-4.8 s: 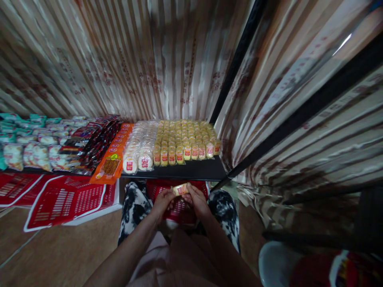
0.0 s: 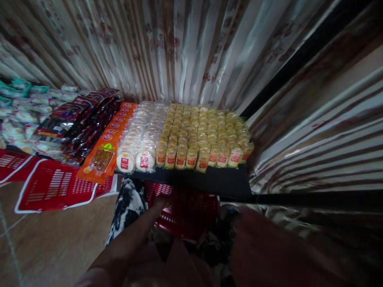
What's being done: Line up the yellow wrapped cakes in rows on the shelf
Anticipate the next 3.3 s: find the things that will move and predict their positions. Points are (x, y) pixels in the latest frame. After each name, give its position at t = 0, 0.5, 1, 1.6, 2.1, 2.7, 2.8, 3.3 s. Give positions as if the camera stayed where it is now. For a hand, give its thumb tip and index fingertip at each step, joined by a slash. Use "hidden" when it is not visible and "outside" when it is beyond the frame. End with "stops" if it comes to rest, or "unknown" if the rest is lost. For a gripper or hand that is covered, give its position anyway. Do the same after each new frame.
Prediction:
yellow wrapped cake: hidden hidden hidden (192, 203) (197, 197) (213, 175) (214, 170) (209, 160)

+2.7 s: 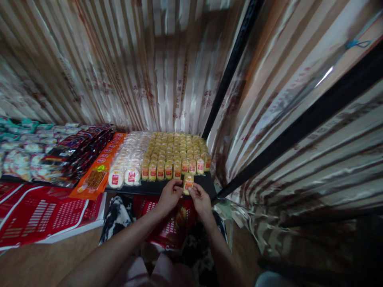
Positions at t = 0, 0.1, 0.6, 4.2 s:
yellow wrapped cake: (189, 183) (189, 179) (186, 171) (185, 171)
right hand: (189, 188)/(188, 184) (189, 183)/(189, 180) (188, 175)/(188, 173) (168, 211)/(164, 212)

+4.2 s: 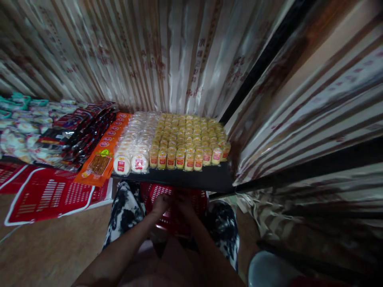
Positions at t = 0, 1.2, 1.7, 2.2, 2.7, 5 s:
yellow wrapped cake: hidden (198, 192) (214, 173) (209, 162) stops
right hand: (176, 199)/(173, 199) (202, 197)/(201, 187) (212, 179)/(219, 169) (208, 166)/(216, 158) (211, 167)/(211, 164) unknown

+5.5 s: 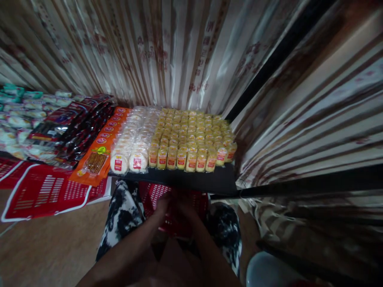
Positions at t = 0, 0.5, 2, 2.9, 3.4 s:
yellow wrapped cake: hidden (181, 204) (227, 174) (223, 160) (222, 161)
left hand: (172, 198)/(174, 196) (174, 201)/(175, 200) (207, 192)/(216, 180) unknown
right hand: (175, 195)/(172, 197) (187, 206)/(182, 203) (226, 179)/(238, 169) (222, 165)/(226, 158) (222, 166)/(227, 160)

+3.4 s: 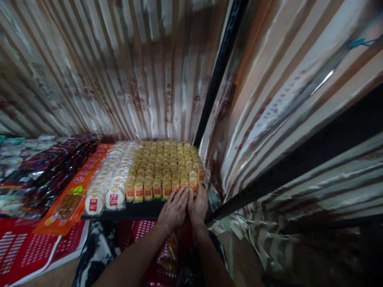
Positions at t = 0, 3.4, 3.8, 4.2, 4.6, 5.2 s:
right hand: (192, 189)/(197, 182) (182, 190)/(192, 178) stops

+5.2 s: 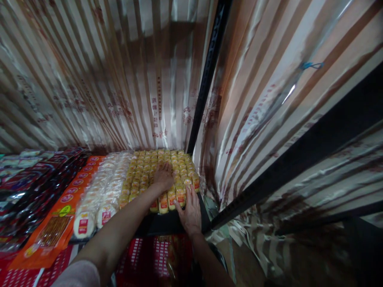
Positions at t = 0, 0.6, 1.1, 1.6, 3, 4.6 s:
left hand: (175, 172)/(171, 167) (173, 168)/(170, 163) (173, 163)/(171, 159) (172, 161)/(169, 157) (181, 175)/(179, 169) (177, 247)/(182, 233)
right hand: (176, 201)/(187, 187) (177, 200)/(187, 187) (176, 201)/(187, 187) (177, 201)/(187, 187) (177, 201)/(187, 187) (185, 199)/(194, 187)

